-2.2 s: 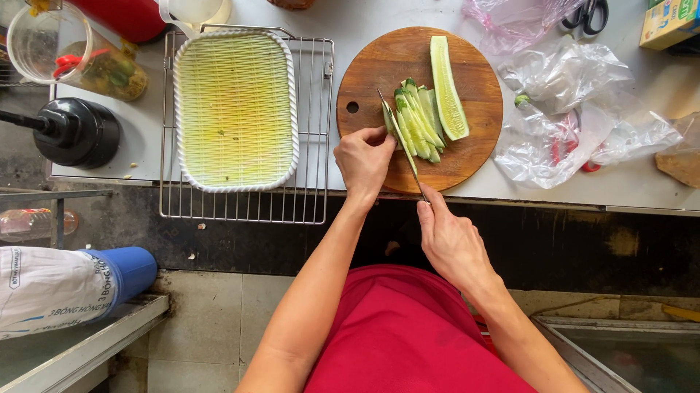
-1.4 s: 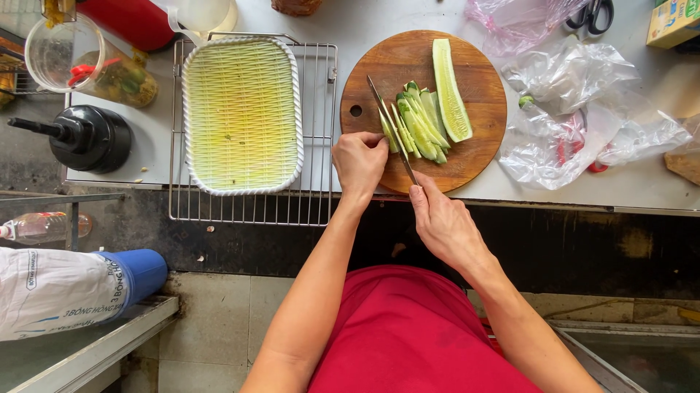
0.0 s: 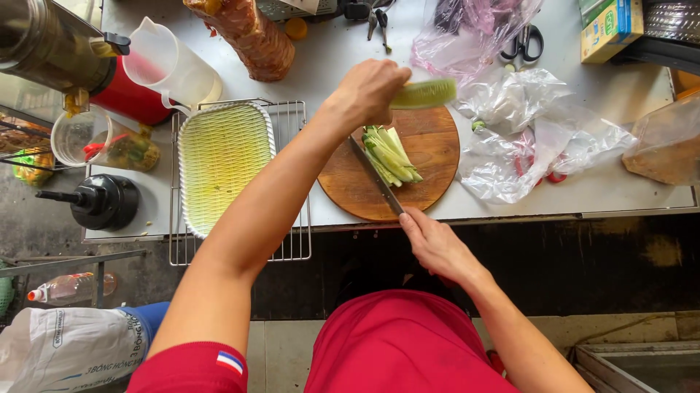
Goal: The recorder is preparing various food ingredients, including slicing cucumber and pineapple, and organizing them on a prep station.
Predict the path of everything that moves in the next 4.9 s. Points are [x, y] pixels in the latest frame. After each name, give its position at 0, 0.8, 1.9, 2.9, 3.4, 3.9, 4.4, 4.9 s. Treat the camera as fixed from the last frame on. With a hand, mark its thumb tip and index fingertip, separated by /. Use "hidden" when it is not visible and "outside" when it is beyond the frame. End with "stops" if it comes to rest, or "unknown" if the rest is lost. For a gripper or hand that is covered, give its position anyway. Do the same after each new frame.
kitchen knife with wooden handle: [381, 186] [388, 168] [383, 170] [389, 180] [383, 170] [389, 183] [387, 171] [387, 181]
cucumber half: [421, 94] [382, 176] [381, 179] stops
left hand: [380, 111]/[392, 90] [383, 171]/[377, 151] [374, 176]/[375, 152] [373, 181]/[376, 158] stops
right hand: [401, 218]/[399, 219] [404, 209]/[405, 190] [399, 208]/[401, 190] [405, 221]/[408, 202] [400, 207]/[401, 190] [409, 224]/[408, 207] [405, 208]/[406, 192] [405, 222]/[408, 206]

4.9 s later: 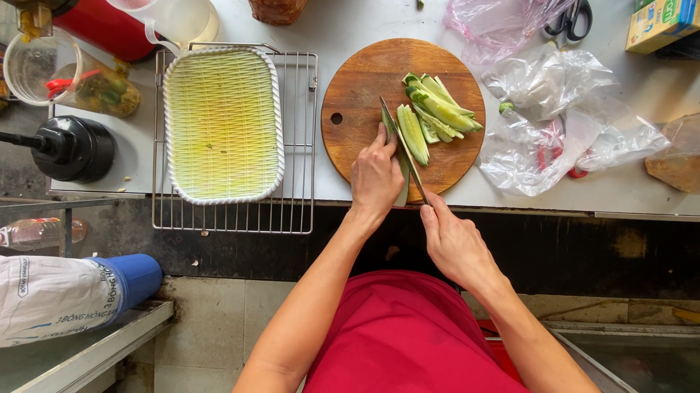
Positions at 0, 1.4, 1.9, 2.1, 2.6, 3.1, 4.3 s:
kitchen knife with wooden handle: [409, 159] [393, 135] [404, 146] [396, 143] [391, 143] [399, 149] [399, 153]
cucumber half: [399, 158] [393, 153] [391, 152] [391, 153] [389, 153] stops
left hand: [390, 158]/[395, 133] [389, 156]/[388, 126] [385, 156]/[382, 128] [385, 154]/[384, 128] [388, 167]/[384, 136] [383, 155]/[381, 128] [377, 159]/[376, 131]
right hand: [426, 207]/[427, 188] [413, 182]/[412, 165] [422, 190]/[421, 171] [415, 189]/[413, 170] [408, 184]/[409, 166] [416, 192]/[415, 174] [416, 196]/[415, 177]

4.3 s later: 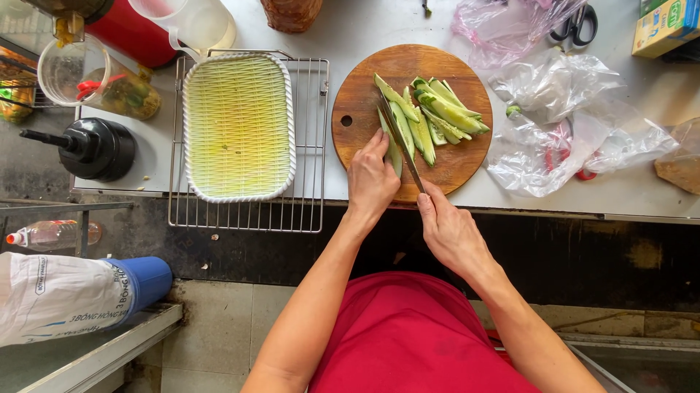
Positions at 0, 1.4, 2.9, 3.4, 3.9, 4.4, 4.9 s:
kitchen knife with wooden handle: [406, 153] [396, 153] [391, 152] [393, 159] [391, 155] [389, 157] [410, 164]
cucumber half: [393, 150] [388, 147] [382, 144] [382, 142] [382, 146] [381, 145] [366, 136]
left hand: [384, 160]/[383, 133] [384, 153]/[385, 131] [377, 158]/[377, 140] [378, 154]/[378, 138] [378, 156]/[376, 146] [377, 156]/[377, 147] [365, 145]/[365, 138]
right hand: [423, 194]/[422, 177] [413, 195]/[412, 175] [408, 190]/[407, 172] [411, 200]/[412, 182] [407, 192]/[406, 173] [406, 200]/[407, 181] [425, 202]/[426, 186]

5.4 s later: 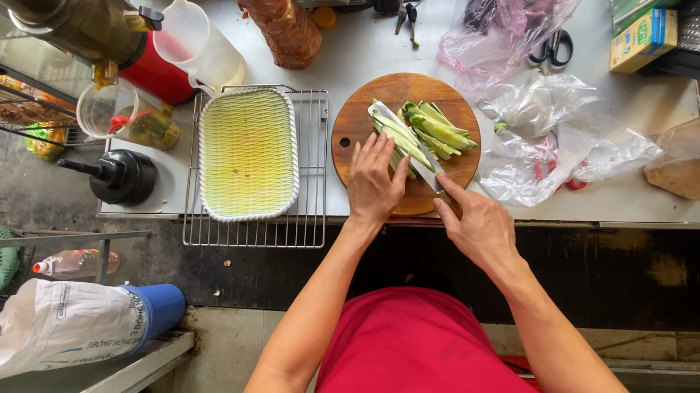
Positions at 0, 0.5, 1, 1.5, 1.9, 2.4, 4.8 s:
kitchen knife with wooden handle: [422, 168] [420, 177] [436, 164] [437, 201] [354, 190] [331, 150] [373, 125]
yellow-green woven-pattern tray: [248, 154] [248, 154] [248, 154] [248, 154] [248, 154] [248, 154] [522, 240]
pile of cucumber slices: [427, 132] [427, 132] [413, 139] [415, 138] [315, 127] [253, 148] [531, 228]
left hand: [405, 154]/[388, 132] [403, 134]/[391, 118] [438, 129]/[396, 112] [432, 149]/[418, 119] [327, 135]/[307, 106] [255, 148]/[235, 125] unknown
right hand: [437, 202]/[440, 176] [444, 219]/[441, 190] [460, 201]/[456, 189] [448, 207]/[429, 206] [356, 195]/[340, 193] [315, 176]/[313, 180] [657, 334]/[646, 287]

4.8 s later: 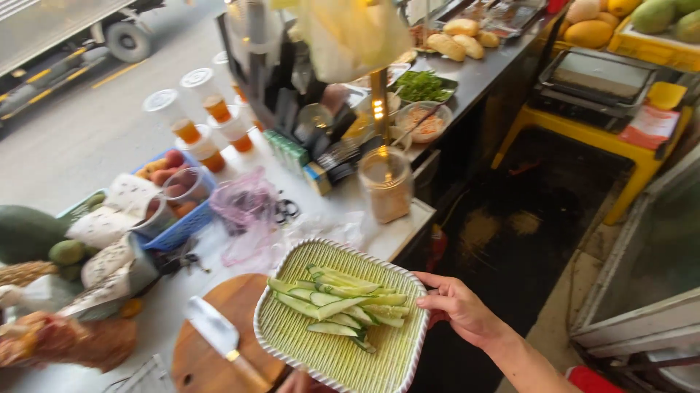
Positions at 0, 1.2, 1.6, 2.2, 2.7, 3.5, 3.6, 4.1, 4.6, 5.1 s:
yellow-green woven-pattern tray: [340, 317] [531, 95] [464, 59] [435, 78] [433, 77] hidden hidden hidden hidden hidden
pile of cucumber slices: [339, 305] [531, 92] [461, 61] [432, 80] [431, 79] hidden hidden hidden hidden hidden
right hand: [419, 299]/[401, 278] [586, 86]/[574, 83] [501, 51]/[494, 46] [470, 66]/[463, 65] [467, 68]/[463, 68] [466, 157]/[450, 166] [470, 192]/[456, 205] outside outside unknown

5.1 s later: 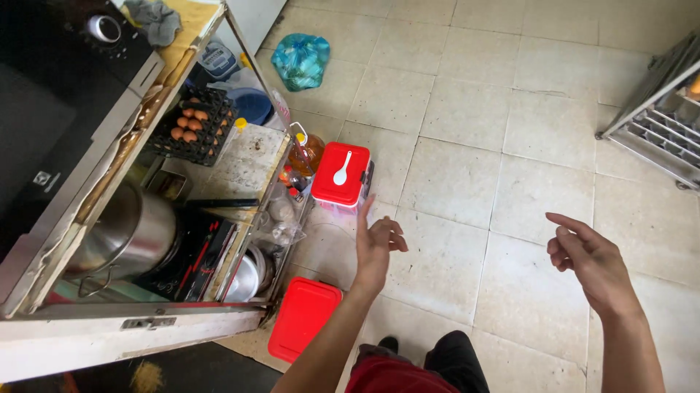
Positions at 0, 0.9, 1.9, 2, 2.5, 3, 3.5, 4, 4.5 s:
left hand: [385, 220]/[372, 196] outside outside outside outside outside outside outside outside
right hand: [561, 233]/[548, 221] outside outside outside outside outside outside outside outside

